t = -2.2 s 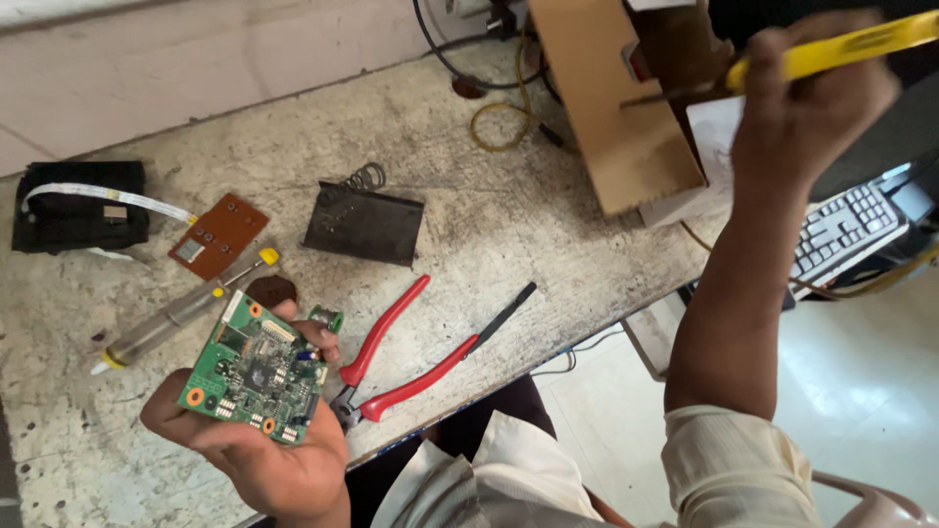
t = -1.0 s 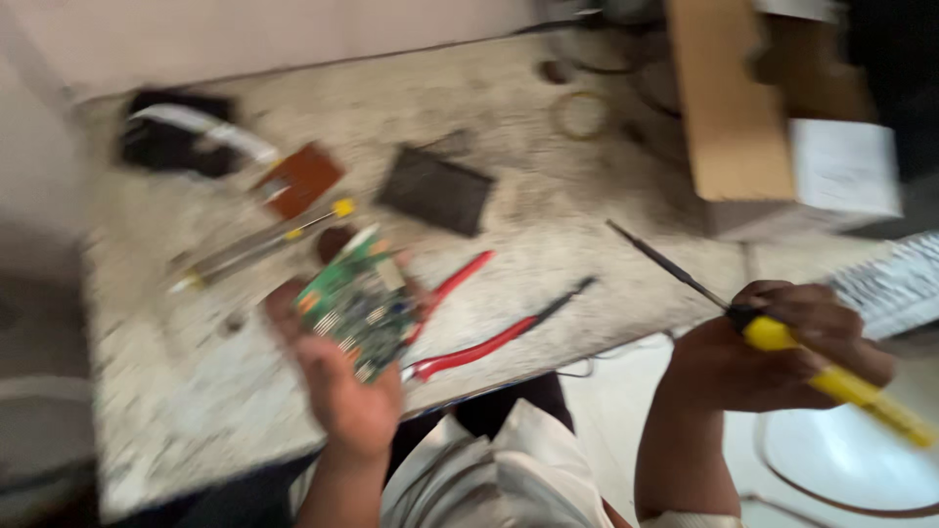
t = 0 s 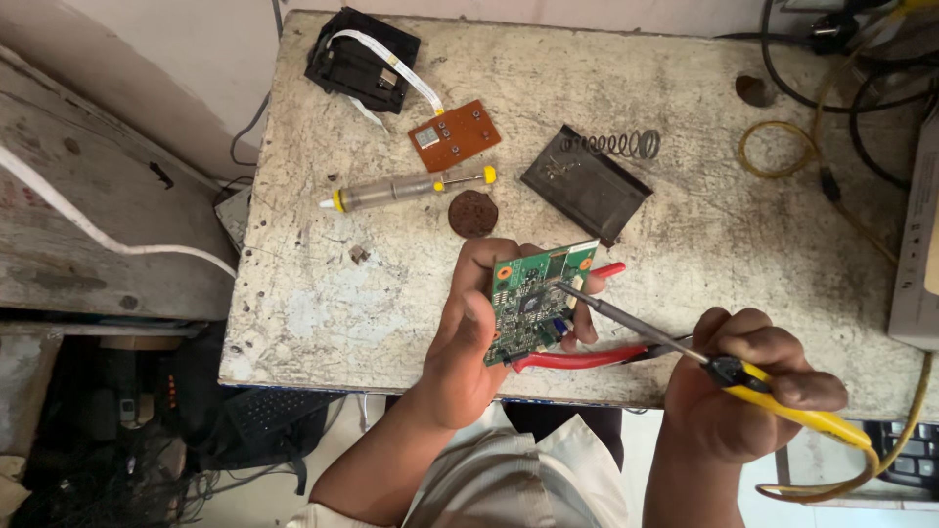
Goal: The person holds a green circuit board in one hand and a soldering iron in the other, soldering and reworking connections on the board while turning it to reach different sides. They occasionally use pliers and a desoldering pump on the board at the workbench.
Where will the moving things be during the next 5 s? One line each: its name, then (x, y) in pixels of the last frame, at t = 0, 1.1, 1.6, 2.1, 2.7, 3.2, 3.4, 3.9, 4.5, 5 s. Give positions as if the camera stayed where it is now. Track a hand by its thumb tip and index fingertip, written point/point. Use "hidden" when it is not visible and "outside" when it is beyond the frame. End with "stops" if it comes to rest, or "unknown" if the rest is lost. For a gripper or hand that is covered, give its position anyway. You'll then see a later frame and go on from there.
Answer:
green circuit board: (536, 302) (525, 298) (413, 281) (435, 285) (453, 284) (462, 284) (465, 283) (470, 285) (522, 297) (495, 305)
yellow soldering iron: (751, 383) (799, 401) (828, 375) (686, 287) (666, 276) (660, 278) (659, 278) (659, 281) (708, 263) (655, 253)
left hand: (469, 299)/(526, 269) (456, 292)/(511, 254) (342, 329)/(394, 237) (365, 325)/(407, 254) (387, 330)/(427, 255) (395, 324)/(438, 257) (401, 324)/(438, 257) (412, 321)/(442, 244) (502, 358)/(530, 243) (560, 323)/(504, 274)
right hand: (762, 430)/(773, 393) (806, 455)/(820, 395) (752, 379)/(793, 392) (655, 343)/(672, 316) (647, 337)/(649, 309) (658, 346)/(647, 311) (651, 346)/(645, 314) (652, 350)/(642, 313) (615, 323)/(689, 313) (574, 313)/(631, 299)

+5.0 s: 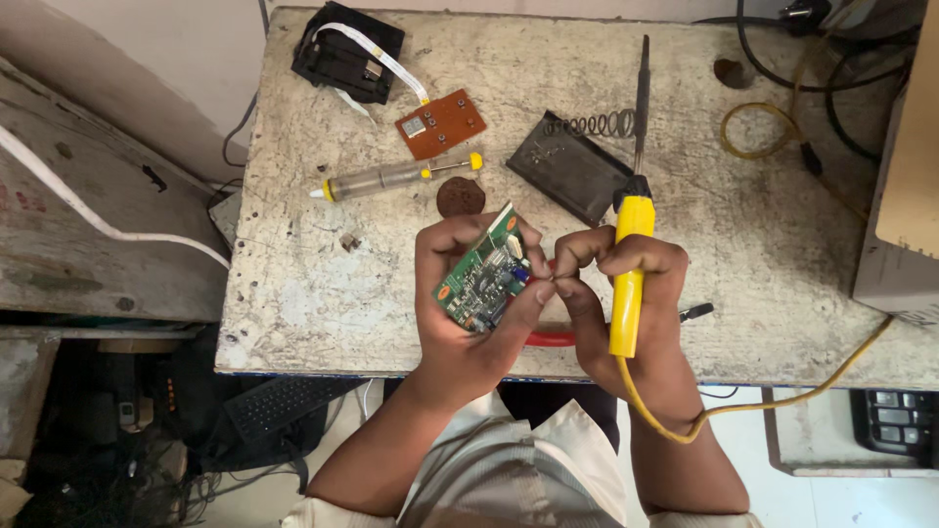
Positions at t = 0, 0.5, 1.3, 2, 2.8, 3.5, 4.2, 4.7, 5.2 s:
green circuit board: (483, 274) (487, 249) (533, 261) (536, 268) (539, 271) (549, 271) (550, 272) (556, 270) (592, 278)
yellow soldering iron: (635, 220) (656, 230) (693, 226) (682, 227) (688, 230) (689, 230) (683, 229) (683, 230) (698, 245)
left hand: (545, 290)/(489, 243) (539, 283)/(511, 209) (554, 269)/(555, 248) (557, 273)/(555, 249) (556, 276)/(561, 249) (555, 277)/(562, 247) (556, 278)/(563, 248) (555, 277)/(566, 252) (558, 298)/(581, 264)
right hand: (561, 284)/(613, 264) (559, 277)/(640, 270) (586, 272)/(684, 264) (565, 281)/(663, 259) (569, 282)/(668, 262) (574, 284)/(670, 257) (577, 286)/(670, 256) (578, 288)/(670, 257) (605, 309)/(697, 264)

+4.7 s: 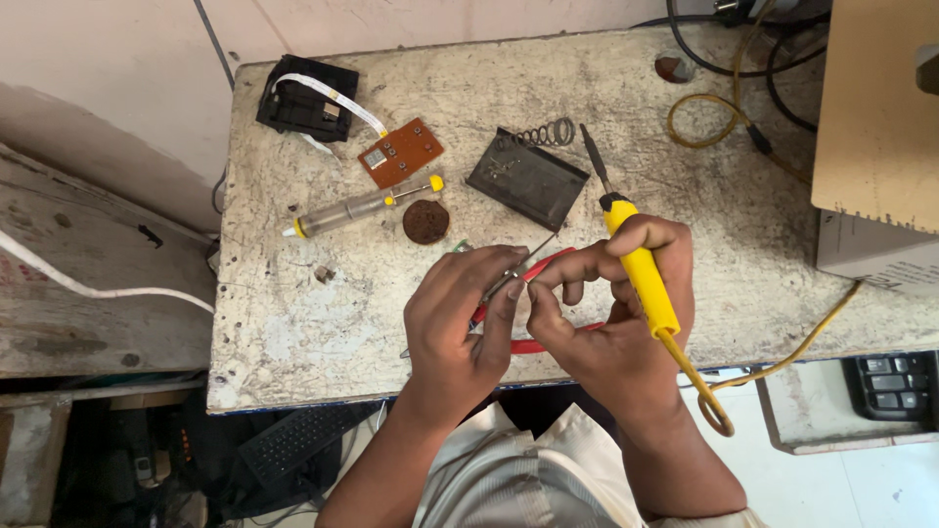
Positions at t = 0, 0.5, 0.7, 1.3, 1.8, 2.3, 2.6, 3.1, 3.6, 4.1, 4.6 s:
green circuit board: (511, 274) (547, 277) (551, 285) (545, 323) (546, 317) (516, 323) (505, 286) (487, 276) (489, 284) (491, 286) (495, 291)
yellow soldering iron: (622, 221) (643, 234) (650, 244) (632, 269) (628, 265) (708, 286) (880, 262) (849, 267) (793, 262) (779, 257) (779, 240)
left hand: (512, 281)/(517, 256) (520, 301)/(534, 266) (555, 316)/(535, 272) (538, 334)/(536, 322) (543, 336)/(525, 312) (497, 312)/(496, 319) (497, 273)/(471, 286) (482, 276)/(456, 282) (486, 288)/(461, 288) (488, 288)/(464, 287) (495, 292)/(463, 298)
right hand: (538, 289)/(611, 248) (568, 306)/(643, 252) (573, 312)/(647, 261) (579, 338)/(648, 292) (592, 332)/(642, 287) (761, 333)/(745, 257) (921, 321)/(890, 253) (908, 292)/(835, 253) (871, 280)/(800, 251) (858, 263)/(783, 244) (823, 239)/(782, 223)

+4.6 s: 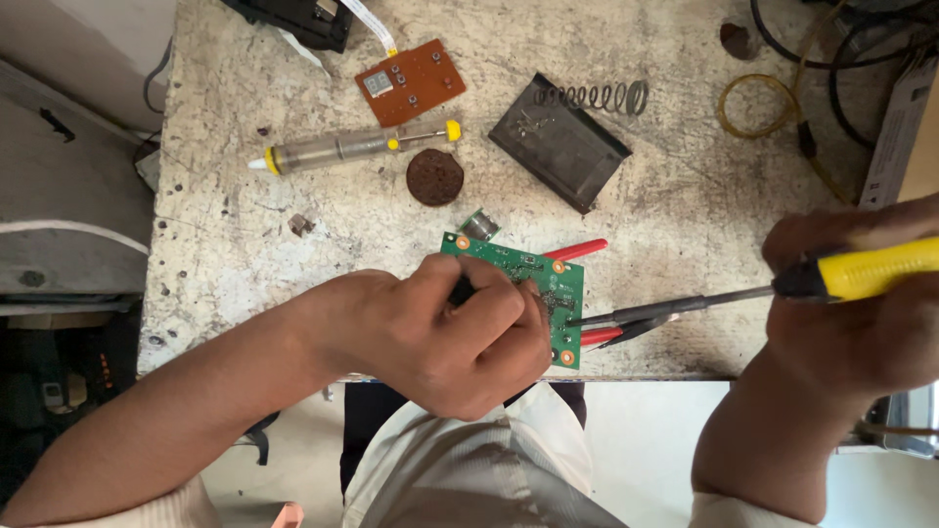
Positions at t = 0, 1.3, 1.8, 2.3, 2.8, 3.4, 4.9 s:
yellow soldering iron: (845, 274) (833, 235) (837, 232) (837, 232) (843, 236) (844, 238) (829, 218)
right hand: (907, 288)/(848, 254) (904, 198)/(875, 200) (902, 200)/(886, 203) outside/(878, 198) outside/(874, 216) outside/(868, 219) (901, 187)/(836, 205)

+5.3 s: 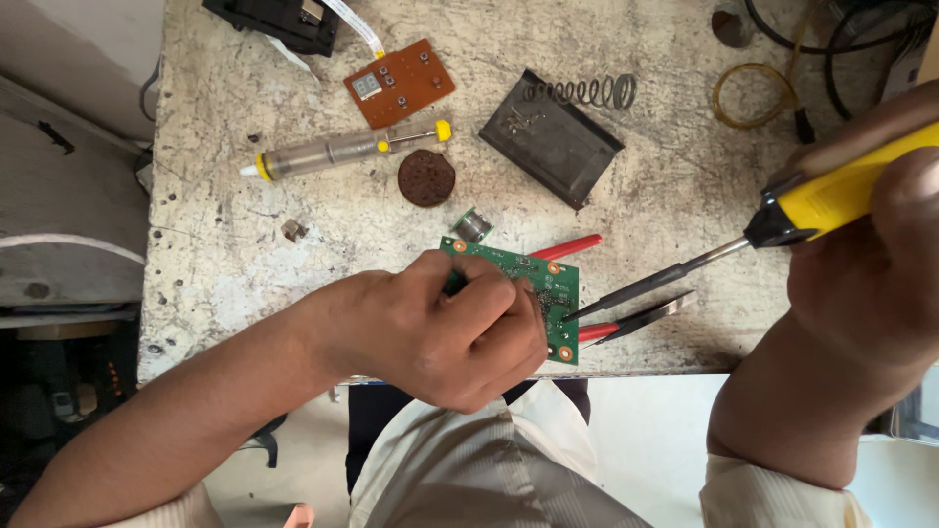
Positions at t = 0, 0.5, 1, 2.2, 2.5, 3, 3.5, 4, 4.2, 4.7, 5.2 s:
yellow soldering iron: (810, 205) (808, 206) (803, 193) (762, 159) (765, 160) (766, 160) (766, 163) (773, 165) (775, 167) (804, 184) (803, 190)
left hand: (512, 301)/(485, 300) (515, 304)/(479, 305) (515, 301)/(484, 298) (506, 274)/(488, 282) (504, 275)/(490, 281) (504, 274)/(489, 280) (506, 279)/(494, 282) (505, 278)/(498, 280) (507, 286)/(497, 281) stops
right hand: (884, 170)/(823, 193) (869, 167)/(819, 194) (865, 156)/(819, 187) (840, 115)/(809, 186) (843, 116)/(813, 184) (849, 109)/(808, 176) (851, 112)/(806, 178) (868, 109)/(812, 161) (864, 129)/(803, 170) (889, 154)/(824, 172) (900, 161)/(819, 165)

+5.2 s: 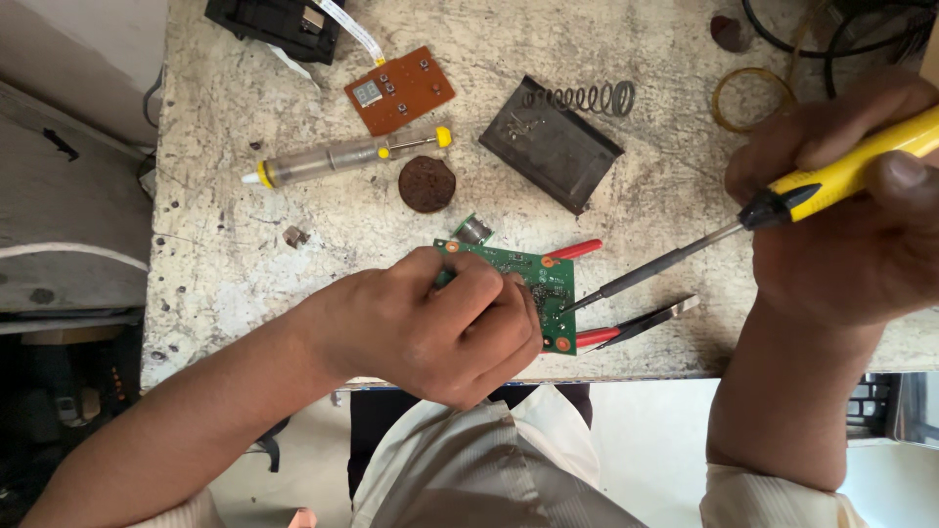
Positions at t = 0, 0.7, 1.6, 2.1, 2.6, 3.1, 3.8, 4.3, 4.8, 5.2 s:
green circuit board: (519, 285) (520, 285) (519, 288) (493, 255) (504, 244) (509, 254) (525, 266) (514, 252) (512, 244) (508, 242)
yellow soldering iron: (801, 194) (822, 216) (870, 152) (748, 188) (698, 178) (657, 283) (665, 305) (687, 263) (776, 190) (742, 177)
left hand: (509, 291)/(494, 292) (511, 292)/(488, 291) (505, 289)/(483, 285) (542, 320)/(463, 263) (539, 309)/(459, 251) (536, 316)/(482, 265) (519, 295)/(505, 276) (521, 272)/(509, 268) (519, 255)/(525, 245) (516, 254)/(531, 234)
right hand: (897, 164)/(817, 169) outside/(849, 190) (803, 261)/(841, 190) (608, 267)/(745, 215) (557, 274)/(699, 205) (542, 281)/(556, 284) (565, 285)/(583, 306) (577, 262)/(619, 265) (648, 212)/(786, 224) (636, 214)/(768, 198)

